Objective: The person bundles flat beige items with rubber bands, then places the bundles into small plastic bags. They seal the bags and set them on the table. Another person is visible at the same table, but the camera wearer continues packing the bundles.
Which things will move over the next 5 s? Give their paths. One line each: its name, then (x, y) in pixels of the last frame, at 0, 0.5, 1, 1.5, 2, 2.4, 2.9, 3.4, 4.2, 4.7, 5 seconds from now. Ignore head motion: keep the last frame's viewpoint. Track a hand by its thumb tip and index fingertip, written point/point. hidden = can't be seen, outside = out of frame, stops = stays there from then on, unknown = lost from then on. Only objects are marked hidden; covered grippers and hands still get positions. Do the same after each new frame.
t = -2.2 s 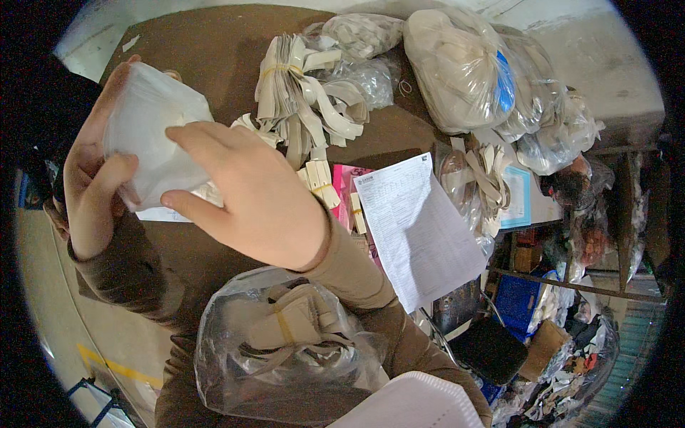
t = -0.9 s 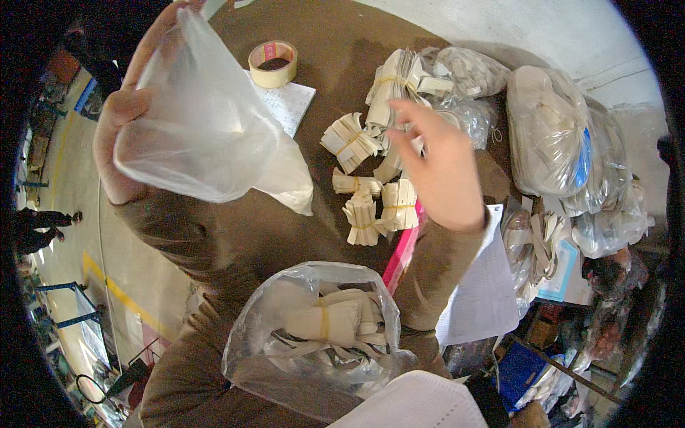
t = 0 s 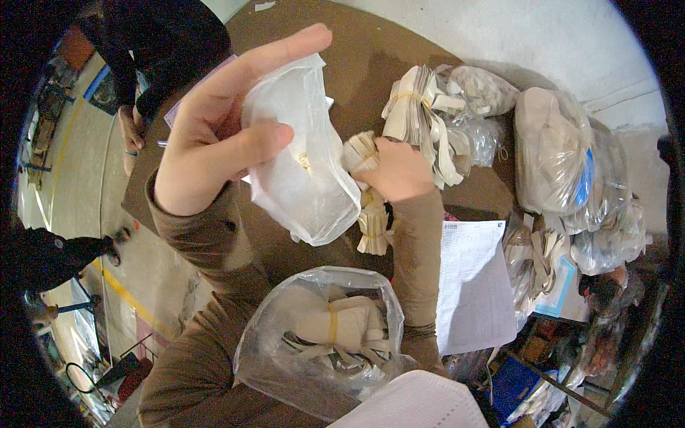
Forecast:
small translucent plastic bag: (300, 155) (304, 151) (285, 182) (286, 191) (314, 164) (328, 179) (308, 145) (335, 158) (359, 186) (350, 196) (341, 195)
thick beige bundle with white label: (363, 155) (471, 107) (343, 114) (342, 124) hidden hidden hidden hidden hidden hidden hidden
small rubber-banded beige bundle: (369, 196) (369, 196) (369, 196) (369, 196) (369, 196) (367, 200) (364, 205) (480, 203) (517, 238) (462, 214) (453, 206)
left hand: (282, 135)/(302, 42) (279, 128)/(309, 43) (274, 130)/(303, 44) (287, 137)/(308, 54) (247, 115)/(279, 86) (267, 116)/(298, 110) (286, 87)/(276, 13) (300, 104)/(318, 97) (376, 138)/(378, 131) (387, 138)/(385, 128) (372, 148)/(381, 129)
right hand: (361, 175)/(380, 142) (485, 138)/(480, 98) (379, 122)/(347, 97) (333, 161)/(377, 90) (419, 174)/(404, 132) (445, 151)/(458, 105) (382, 192)/(373, 180) (480, 215)/(491, 211) (503, 249)/(497, 236) (463, 229)/(473, 218) (407, 223)/(427, 207)

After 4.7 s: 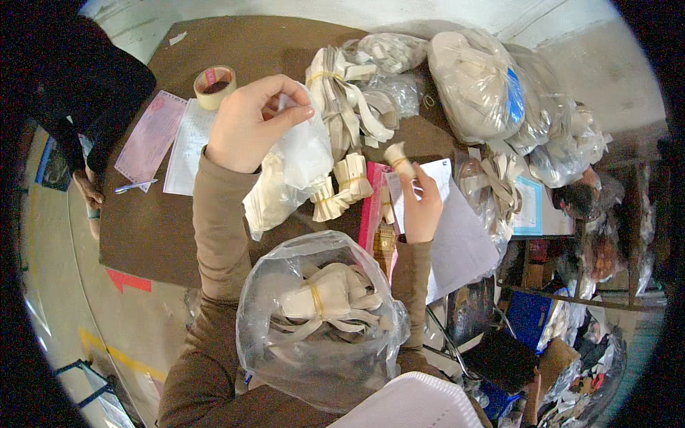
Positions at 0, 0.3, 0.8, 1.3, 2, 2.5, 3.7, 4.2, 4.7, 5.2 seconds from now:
small translucent plastic bag: (287, 171) (280, 174) (296, 169) (300, 169) (265, 162) (278, 203) (279, 182) (295, 148) (293, 157) (264, 154)
wide rubber-banded beige bundle: (353, 178) (353, 178) (414, 187) (438, 194) (447, 177) (483, 184) (329, 140) (297, 154) (296, 156) hidden
medium rubber-banded beige bundle: (325, 200) (325, 200) (384, 202) (383, 219) (378, 194) (354, 175) hidden (355, 202) (434, 171) (274, 122)
left hand: (303, 112)/(300, 104) (295, 125)/(298, 108) (312, 114)/(322, 101) (311, 115)/(318, 107) (373, 193)/(359, 172) (351, 185)/(337, 164) (303, 150)/(319, 93) (247, 157)/(276, 84) (257, 159)/(285, 92) (236, 150)/(248, 62)
right hand: (407, 176)/(414, 165) (354, 188)/(368, 169) (415, 191)/(432, 166) (437, 220)/(448, 173) (442, 202)/(466, 154) (476, 211)/(485, 169) (318, 163)/(351, 107) (401, 165)/(406, 139) (460, 180)/(431, 145) (375, 164)/(374, 143)

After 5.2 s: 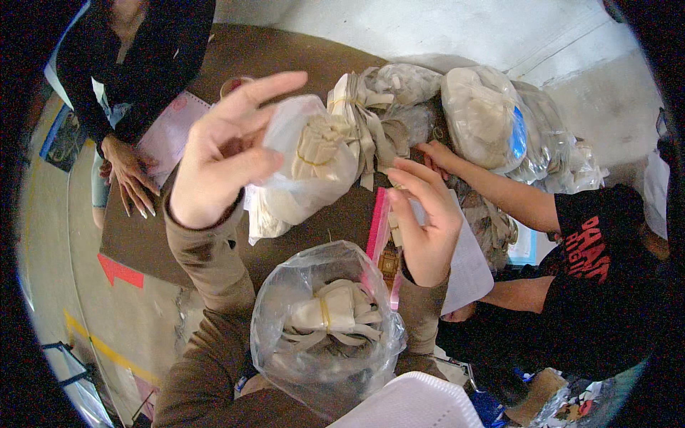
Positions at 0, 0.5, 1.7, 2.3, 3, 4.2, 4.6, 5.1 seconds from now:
small translucent plastic bag: (303, 171) (286, 170) (277, 173) (312, 140) (240, 201) (325, 148) (331, 156) (349, 190)
small rubber-banded beige bundle: (400, 185) (400, 185) (351, 124) hidden hidden hidden hidden hidden
medium rubber-banded beige bundle: (319, 144) (302, 151) hidden hidden hidden hidden hidden hidden
thin rubber-banded beige bundle: (394, 228) (394, 217) (394, 115) hidden hidden hidden hidden hidden
left hand: (278, 164)/(296, 83) (249, 167)/(266, 90) (272, 164)/(283, 86) (324, 180)/(331, 119) (340, 159)/(341, 104) (296, 158)/(292, 78) (272, 152)/(272, 77) (294, 146)/(288, 139)
right hand: (395, 191)/(396, 172) (393, 223)/(401, 215) (363, 143)/(387, 93) (336, 169)/(334, 143) (339, 186)/(331, 163) (382, 191)/(369, 172) (360, 211)/(376, 200) (397, 223)/(434, 221)

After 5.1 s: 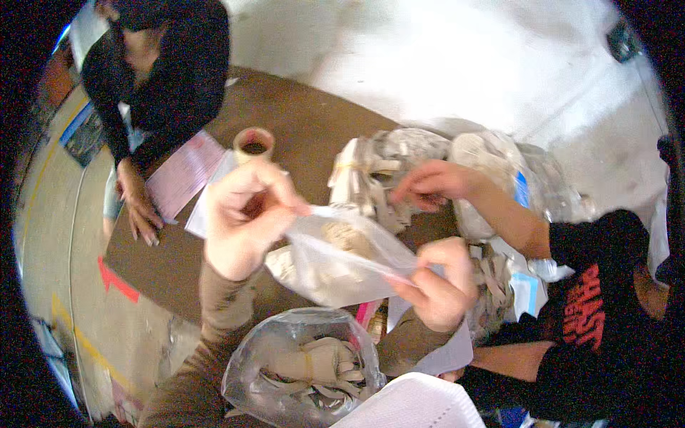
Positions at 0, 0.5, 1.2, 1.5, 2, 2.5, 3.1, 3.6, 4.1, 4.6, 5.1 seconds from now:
small translucent plastic bag: (337, 259) (329, 238) (350, 275) (350, 264) (358, 259) (366, 258) (337, 234) (341, 257) (343, 294) (356, 277) (344, 257)
left hand: (289, 215)/(284, 208) (298, 202)/(288, 202) (315, 223)/(313, 215) (319, 230)/(337, 185) (349, 206)/(358, 193) (343, 211)/(355, 205) (282, 157)/(298, 161) (343, 285)/(354, 168) (352, 284)/(364, 265) (354, 243)/(356, 255) (339, 187)/(345, 206)
right hand: (382, 290)/(418, 289) (392, 266)/(402, 260) (457, 261)/(455, 249) (463, 249)/(462, 239) (445, 263)/(446, 253) (427, 255)/(434, 241) (359, 247)/(385, 175) (326, 251)/(332, 236) (348, 264)/(353, 255) (368, 250)/(375, 240) (378, 224)/(375, 215)

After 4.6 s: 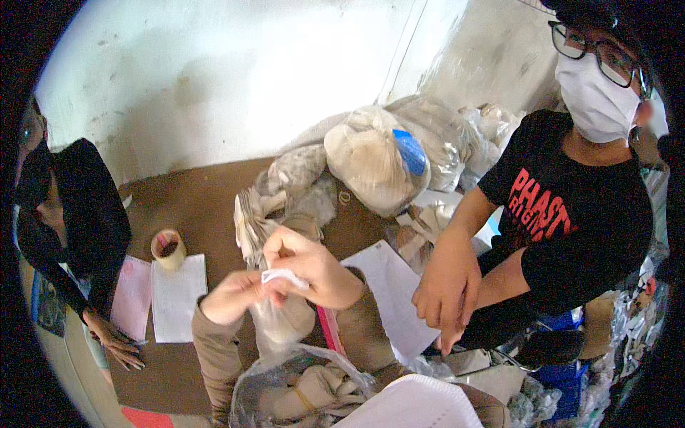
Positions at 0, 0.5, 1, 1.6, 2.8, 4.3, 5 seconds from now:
small translucent plastic bag: (281, 312) (268, 301) (284, 301) (278, 302) (274, 296) (274, 298) (282, 302)
left hand: (267, 287)/(279, 293) (235, 247)/(249, 259) (270, 267)/(276, 269) (242, 246)/(258, 239) (245, 250)/(252, 234) (266, 252)/(264, 241) (273, 250)/(271, 242)
right hand: (269, 288)/(273, 277) (275, 261)/(267, 255) (286, 234)/(280, 227) (270, 277)/(262, 273) (263, 258)/(260, 244) (268, 254)/(272, 213) (268, 241)/(272, 209)

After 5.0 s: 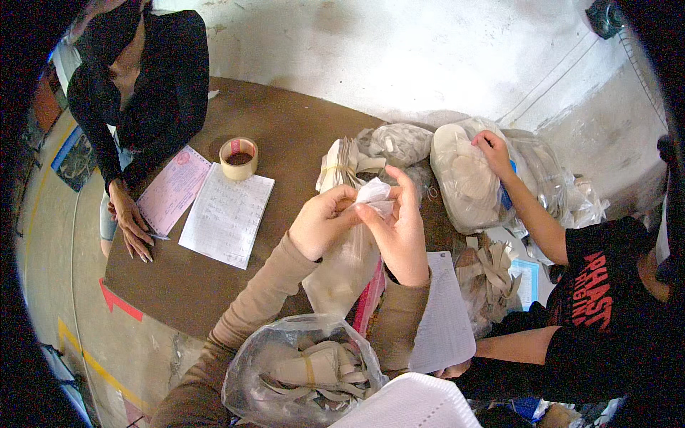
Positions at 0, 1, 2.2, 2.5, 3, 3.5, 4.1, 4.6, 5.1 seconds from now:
small translucent plastic bag: (345, 267) (345, 257) (353, 294) (321, 327) (339, 349) (295, 335) (331, 360) (331, 330) (325, 338)
left hand: (361, 212)/(362, 203) (360, 209)/(366, 202) (355, 304)/(365, 274) (305, 319)/(311, 314) (317, 323)/(322, 314) (278, 303)/(288, 308) (313, 319)/(322, 311) (331, 328)/(326, 321) (348, 344)/(346, 332)
right hand: (365, 202)/(383, 172) (383, 206)/(382, 195) (372, 289)/(360, 292) (350, 298)/(343, 318) (393, 324)/(376, 344) (302, 352)/(299, 340) (319, 349)/(308, 338) (348, 341)/(341, 330) (373, 348)/(374, 341)

